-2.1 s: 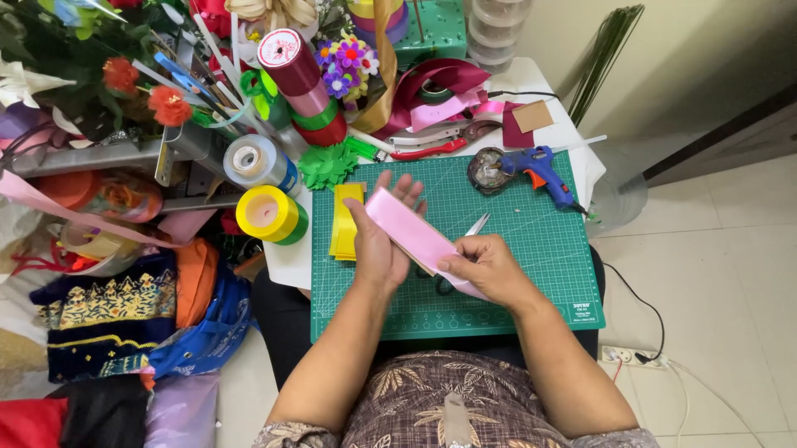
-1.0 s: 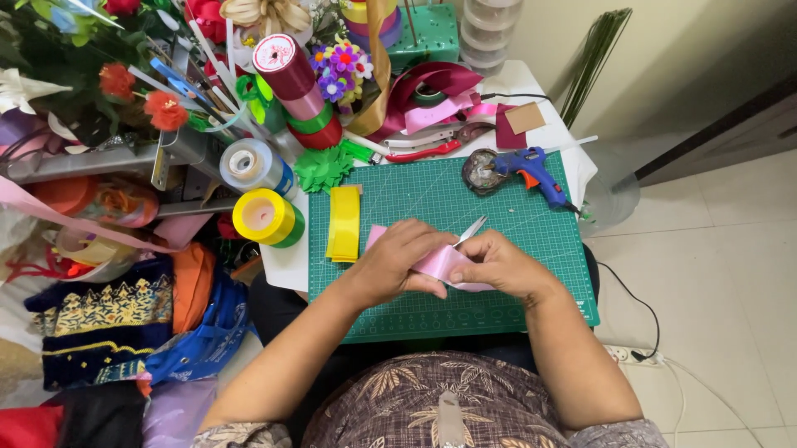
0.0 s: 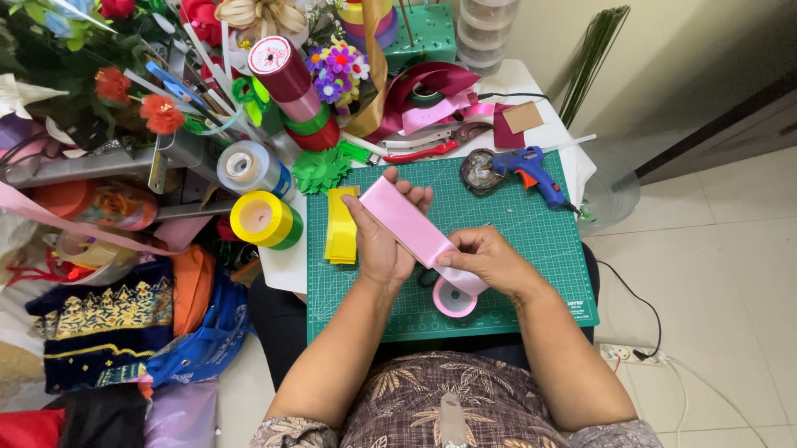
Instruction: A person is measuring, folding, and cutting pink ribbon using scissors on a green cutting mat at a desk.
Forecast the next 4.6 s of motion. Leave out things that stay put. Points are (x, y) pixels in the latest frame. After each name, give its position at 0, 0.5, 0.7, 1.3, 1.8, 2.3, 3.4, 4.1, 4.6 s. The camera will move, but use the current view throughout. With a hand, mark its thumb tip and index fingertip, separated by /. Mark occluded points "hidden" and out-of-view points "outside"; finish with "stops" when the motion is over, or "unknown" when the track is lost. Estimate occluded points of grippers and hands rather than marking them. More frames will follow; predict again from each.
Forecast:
folded pink ribbon bundle: (405, 221) (401, 223) (409, 226) (408, 240) (414, 248) (394, 229) (372, 205) (360, 207) (369, 221)
pink ribbon spool: (455, 296) (455, 296) (455, 296) (455, 296) (455, 296) (452, 294) (492, 271) (508, 255) (509, 244)
left hand: (341, 197)/(394, 171) (340, 199)/(385, 168) (365, 194)/(314, 164) (443, 292)/(453, 243) (451, 281)/(462, 236) (420, 249)/(422, 213) (381, 222)/(373, 180) (370, 225)/(361, 179) (375, 245)/(368, 192)
right hand: (431, 266)/(438, 265) (431, 266)/(434, 264) (436, 267)/(439, 266) (438, 272)/(449, 274) (443, 265)/(444, 261) (454, 295)/(466, 271) (472, 303)/(505, 224) (482, 276)/(521, 220) (476, 259)/(519, 198)

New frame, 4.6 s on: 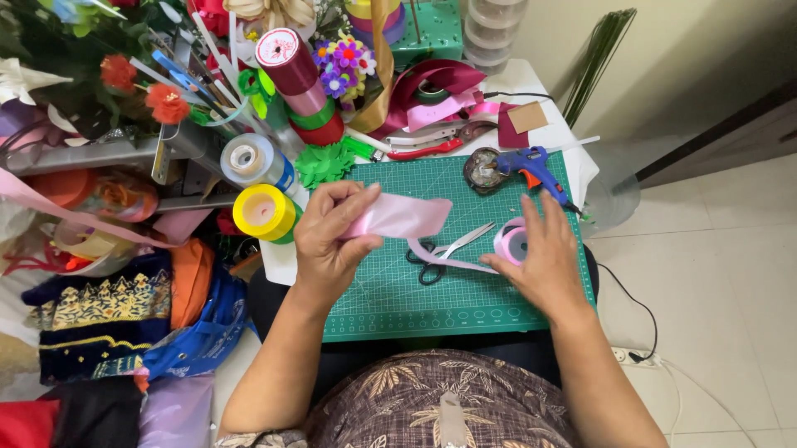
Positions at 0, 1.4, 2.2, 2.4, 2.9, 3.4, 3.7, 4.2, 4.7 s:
folded pink ribbon bundle: (376, 217) (369, 225) (401, 251) (417, 260) (384, 227) (376, 221) (383, 223) (413, 247) (419, 236)
left hand: (382, 241)/(376, 188) (291, 201)/(344, 154) (429, 318)/(440, 229) (425, 306)/(443, 235) (306, 215)/(368, 179) (298, 205)/(356, 172) (310, 204)/(360, 173) (428, 306)/(439, 215) (381, 258)/(426, 212)
right hand: (480, 258)/(523, 198) (413, 263)/(422, 267) (428, 267)/(439, 277) (423, 264)/(434, 273) (417, 259)/(427, 267) (414, 254)/(418, 259) (420, 251)/(421, 258) (434, 255)/(441, 265) (437, 255)/(446, 261)

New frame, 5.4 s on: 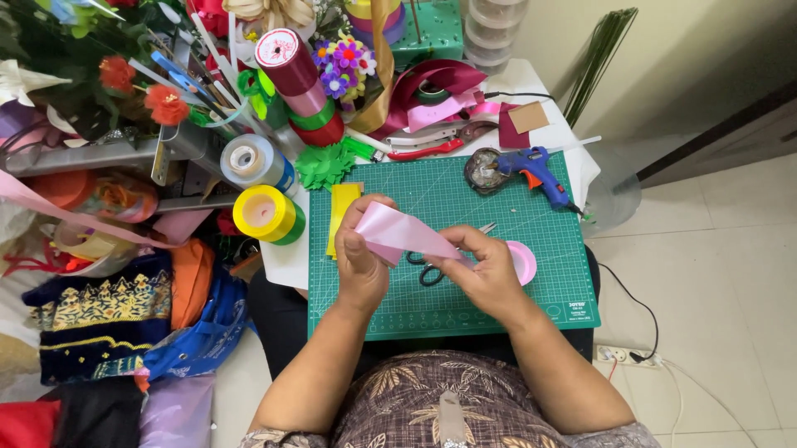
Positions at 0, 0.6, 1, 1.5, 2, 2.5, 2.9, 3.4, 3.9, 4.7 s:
folded pink ribbon bundle: (384, 233) (366, 226) (362, 227) (366, 231) (376, 234) (375, 233) (397, 236) (428, 263) (389, 237) (399, 259)
left hand: (339, 235)/(389, 205) (298, 211)/(354, 183) (289, 216)/(343, 181) (291, 218)/(352, 185) (298, 214)/(364, 189) (299, 207)/(359, 186) (318, 209)/(292, 172) (437, 303)/(452, 237) (311, 221)/(370, 185) (322, 212)/(354, 172)
right hand: (429, 261)/(429, 244) (432, 257)/(435, 256) (426, 252)/(432, 263) (411, 295)/(434, 275) (417, 267)/(431, 275) (412, 269)/(425, 283) (430, 265)/(440, 279) (432, 265)/(440, 276) (422, 264)/(436, 274) (435, 277)/(447, 283)

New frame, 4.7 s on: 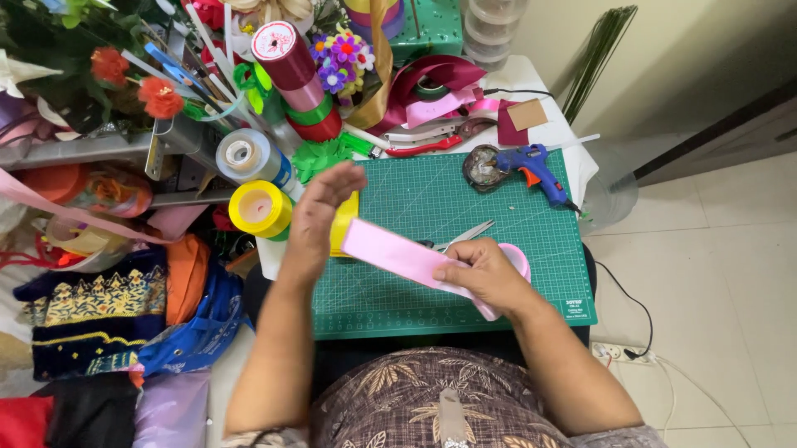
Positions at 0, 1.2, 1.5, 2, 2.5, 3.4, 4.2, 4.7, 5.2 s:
folded pink ribbon bundle: (396, 254) (399, 240) (393, 253) (370, 264) (375, 259) (377, 259) (382, 263) stops
black-handled scissors: (446, 246) (457, 246) (466, 257) (471, 264) (485, 300) (457, 310) (448, 287) stops
left hand: (317, 206)/(351, 166) (430, 235)/(428, 224) (422, 246)/(418, 239) (399, 260)/(401, 246) (410, 254)/(417, 238) (414, 253)/(424, 234) (419, 255)/(420, 242) stops
right hand: (432, 273)/(444, 279) (409, 302)/(411, 265) (462, 297)/(464, 294) (492, 293)/(499, 281) (513, 326)/(523, 313) (464, 348)/(458, 340) (449, 315)/(444, 314) stops

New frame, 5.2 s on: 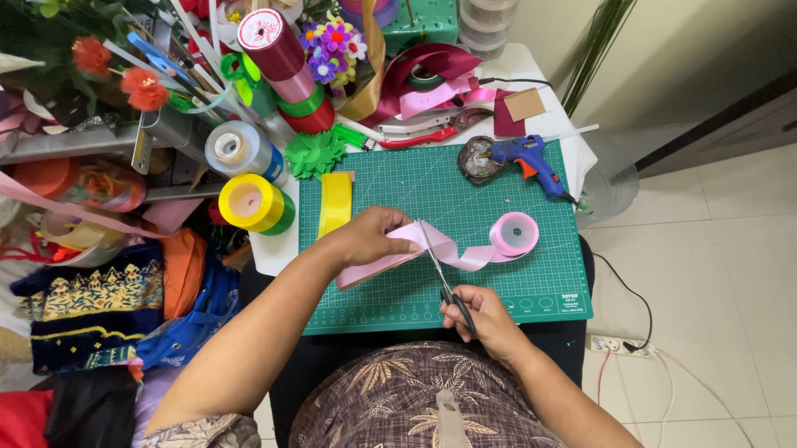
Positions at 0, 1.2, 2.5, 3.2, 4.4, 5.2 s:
folded pink ribbon bundle: (380, 258) (379, 257) (377, 257) (359, 253) (410, 260) (425, 261)
left hand: (418, 248)/(415, 235) (416, 247)/(414, 236) (414, 248)/(415, 237) (379, 231)/(387, 193) (420, 280)/(424, 260) (420, 271)/(426, 278)
right hand: (442, 306)/(445, 311) (442, 307)/(446, 313) (439, 309)/(450, 314) (470, 312)/(473, 291) (428, 261)/(428, 256) (443, 258)/(440, 245)

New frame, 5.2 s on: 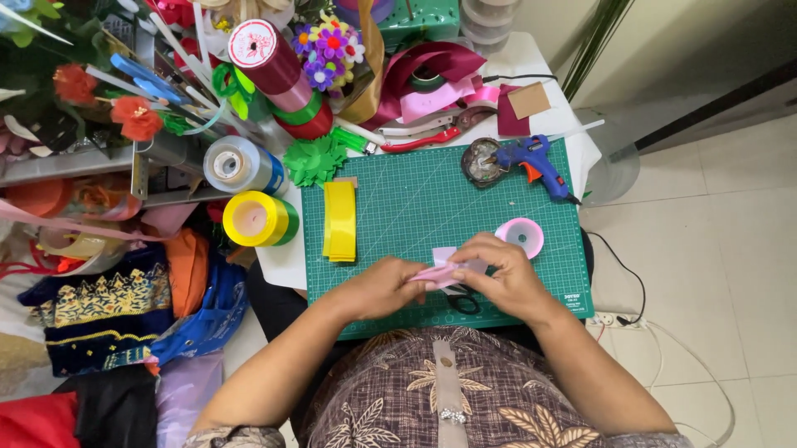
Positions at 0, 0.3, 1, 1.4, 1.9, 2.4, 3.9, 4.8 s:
folded pink ribbon bundle: (433, 275) (373, 259) (373, 261) (367, 255) (379, 255) (379, 255) (412, 281) (415, 285)
black-handled scissors: (453, 295) (453, 295) (445, 287) (458, 289) (450, 287) (444, 288) (461, 296) (468, 303)
left hand: (429, 284)/(434, 289) (382, 247)/(404, 249) (366, 244)/(399, 245) (357, 235)/(395, 239) (361, 229)/(409, 248) (363, 230)/(407, 252) (410, 278)/(427, 296) (410, 288)/(418, 310)
right hand: (452, 274)/(448, 262) (470, 293)/(453, 267) (470, 306)/(470, 287) (477, 311)/(469, 312) (474, 329)/(458, 327) (475, 321)/(451, 332) (520, 330)/(467, 348) (526, 333)/(477, 352)

